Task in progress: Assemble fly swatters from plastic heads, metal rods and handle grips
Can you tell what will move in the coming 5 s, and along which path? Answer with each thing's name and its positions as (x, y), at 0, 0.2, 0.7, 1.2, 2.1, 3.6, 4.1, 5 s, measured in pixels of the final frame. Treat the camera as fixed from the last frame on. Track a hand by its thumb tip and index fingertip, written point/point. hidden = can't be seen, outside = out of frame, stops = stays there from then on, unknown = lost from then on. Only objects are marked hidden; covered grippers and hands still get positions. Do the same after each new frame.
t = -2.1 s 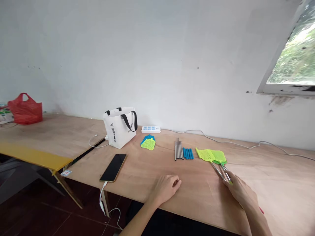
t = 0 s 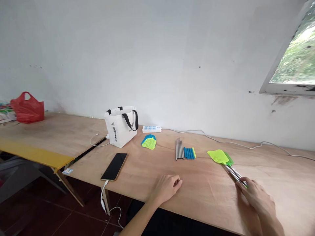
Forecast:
lime green swatter head: (149, 143) (149, 143) (149, 143) (150, 143) (158, 171) (152, 166) (150, 168) (150, 168)
lime green handle grip: (194, 152) (194, 152) (194, 152) (194, 152) (194, 152) hidden (205, 180) (204, 181)
left hand: (181, 181)/(179, 187) (181, 181)/(179, 187) (181, 182)/(179, 187) (154, 151)/(154, 146) (160, 177)/(158, 170) (160, 170)/(162, 171) (175, 163)/(178, 157) (186, 204)/(194, 193)
right hand: (239, 180)/(239, 182) (227, 178)/(226, 173) (204, 180)/(203, 172) (204, 172)/(204, 176) (202, 161)/(201, 157) (200, 182)/(197, 174) (199, 179)/(200, 174) (201, 180)/(200, 173)

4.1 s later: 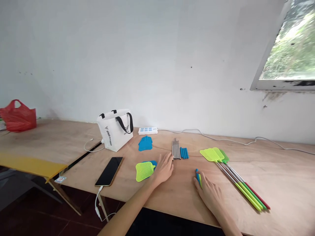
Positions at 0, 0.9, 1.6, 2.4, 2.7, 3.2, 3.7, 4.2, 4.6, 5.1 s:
blue handle grip: (198, 177) (195, 177) (195, 175) (193, 175) (193, 176) (190, 178) (190, 179) (179, 180) (175, 176) (176, 175)
lime green handle grip: (200, 180) (200, 180) (200, 175) (195, 172) (196, 173) (195, 175) (195, 176) (202, 177) (194, 176) (195, 176)
metal rod: hidden (180, 181) (180, 186) (175, 174) (174, 175) (173, 175) (173, 177) (169, 178) (168, 175) (168, 173)
metal rod: hidden (175, 180) (180, 188) (175, 177) (175, 177) (175, 177) (175, 180) (174, 178) (174, 177) (173, 175)
left hand: (171, 164)/(174, 157) (183, 206)/(190, 194) (179, 186)/(182, 186) (164, 175)/(170, 171) (167, 177)/(165, 175) (167, 177)/(167, 176) (167, 179)/(167, 178) (169, 178)/(172, 178) (167, 176)/(170, 176) (166, 175)/(166, 177)
right hand: (196, 179)/(197, 174) (198, 180)/(197, 173) (202, 179)/(197, 172) (201, 177)/(193, 171) (197, 176)/(196, 173) (194, 176)/(191, 176) (193, 177)/(191, 177) (183, 179)/(181, 179) (190, 176)/(188, 174) (194, 176)/(192, 176)

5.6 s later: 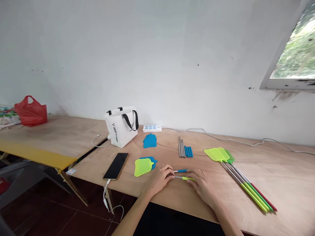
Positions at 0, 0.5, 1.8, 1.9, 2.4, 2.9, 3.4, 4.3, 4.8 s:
lime green swatter head: (143, 167) (143, 167) (143, 167) (143, 167) (143, 167) (140, 168) (145, 165) (152, 162) (156, 163)
lime green handle grip: (190, 179) (189, 179) (193, 174) (193, 174) (193, 174) (193, 177) (196, 186) (205, 183) (207, 184)
metal rod: (178, 177) (177, 176) (176, 171) (176, 171) (176, 171) (173, 172) (166, 184) (176, 167) (178, 166)
left hand: (174, 176)/(175, 177) (171, 176)/(175, 176) (166, 170)/(170, 165) (166, 170)/(170, 165) (166, 170)/(170, 165) (159, 164)/(163, 157) (152, 171)/(146, 158) (156, 159)/(151, 147) (159, 159)/(155, 147)
right hand: (189, 179)/(184, 177) (188, 179)/(184, 176) (196, 177)/(190, 172) (196, 177)/(190, 172) (196, 177)/(190, 171) (191, 178)/(188, 174) (176, 184)/(174, 188) (191, 179)/(181, 168) (191, 178)/(182, 167)

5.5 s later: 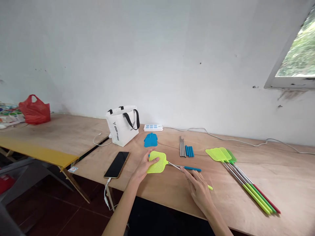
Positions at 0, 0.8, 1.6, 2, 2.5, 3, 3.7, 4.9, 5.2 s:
lime green swatter head: (157, 162) (164, 167) (167, 169) (155, 172) stops
blue swatter head: (150, 160) (150, 160) (150, 160) (152, 161) (152, 164) (152, 153) (177, 177) (161, 158) (161, 158)
blue handle grip: (192, 168) (192, 168) (192, 168) (193, 169) (191, 177) (197, 172) (204, 172) (198, 178) (197, 178)
lime green handle grip: (207, 186) (213, 191) (220, 195) (200, 176) stops
metal rod: (178, 166) (178, 166) (178, 166) (175, 166) (173, 171) (182, 160) (192, 158) (183, 166) (181, 166)
metal rod: (177, 167) (181, 175) (183, 178) (178, 172) stops
left hand: (160, 157)/(157, 148) (170, 165)/(169, 162) (172, 167)/(171, 163) (150, 163)/(145, 156) (151, 171)/(147, 157) (151, 151)/(147, 147) (178, 173)/(179, 171) (158, 152)/(160, 154) (158, 152)/(160, 154)
right hand: (191, 179)/(182, 168) (186, 178)/(182, 177) (185, 178)/(183, 182) (184, 176)/(182, 170) (187, 175)/(187, 176) (194, 171)/(191, 167) (200, 168)/(198, 168) (193, 175)/(188, 169) (192, 176)/(186, 170)

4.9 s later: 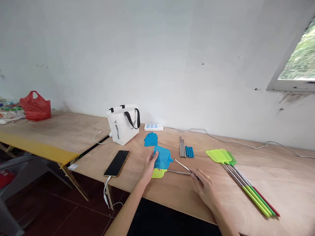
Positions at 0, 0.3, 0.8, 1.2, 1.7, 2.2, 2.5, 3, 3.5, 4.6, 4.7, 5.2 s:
blue swatter head: (162, 158) (162, 158) (166, 162) (174, 167) (173, 166) (162, 155) (158, 154) (156, 162) (159, 163) stops
blue handle grip: (198, 179) (197, 179) (213, 191) (221, 193) (218, 193) (193, 179) (194, 174) (190, 175) (195, 171) stops
metal rod: (183, 166) (181, 167) (183, 173) (188, 175) (188, 176) (180, 168) (178, 165) (173, 169) (178, 167) stops
left hand: (158, 151)/(160, 154) (158, 151)/(160, 154) (165, 156)/(166, 158) (174, 163)/(173, 168) (173, 164)/(173, 163) (161, 153)/(160, 154) (157, 153)/(154, 153) (150, 160)/(148, 164) (155, 161)/(153, 160) (175, 173)/(169, 181) stops
right hand: (193, 176)/(187, 170) (192, 177)/(186, 170) (188, 178)/(184, 173) (190, 177)/(185, 175) (188, 176)/(184, 174) (189, 176)/(185, 175) (192, 174)/(190, 171) (197, 179)/(195, 174) (208, 172)/(204, 169) (196, 179)/(199, 186) stops

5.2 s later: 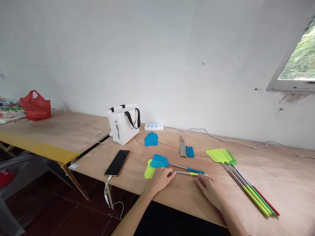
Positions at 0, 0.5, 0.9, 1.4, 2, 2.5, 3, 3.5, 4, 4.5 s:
blue swatter head: (159, 161) (159, 161) (159, 161) (159, 161) (159, 161) (158, 161) (154, 156) (160, 158) (150, 151) (133, 142)
blue handle grip: (195, 171) (195, 171) (195, 171) (195, 171) (195, 171) (196, 174) (197, 173) (196, 182) (203, 179) (209, 179)
left hand: (175, 172)/(169, 180) (175, 172)/(169, 180) (175, 172)/(169, 180) (175, 172)/(169, 180) (175, 172)/(169, 180) (175, 173)/(170, 180) (170, 158)/(175, 161) (177, 164)/(181, 167) (166, 155)/(168, 160) (149, 147)/(154, 151)
right hand: (196, 179)/(199, 185) (196, 178)/(199, 185) (196, 178)/(199, 185) (196, 178)/(199, 185) (199, 177)/(198, 169) (200, 176)/(198, 176) (201, 176)/(200, 177) (190, 177)/(188, 178) (197, 175)/(197, 182) (203, 177)/(201, 182)

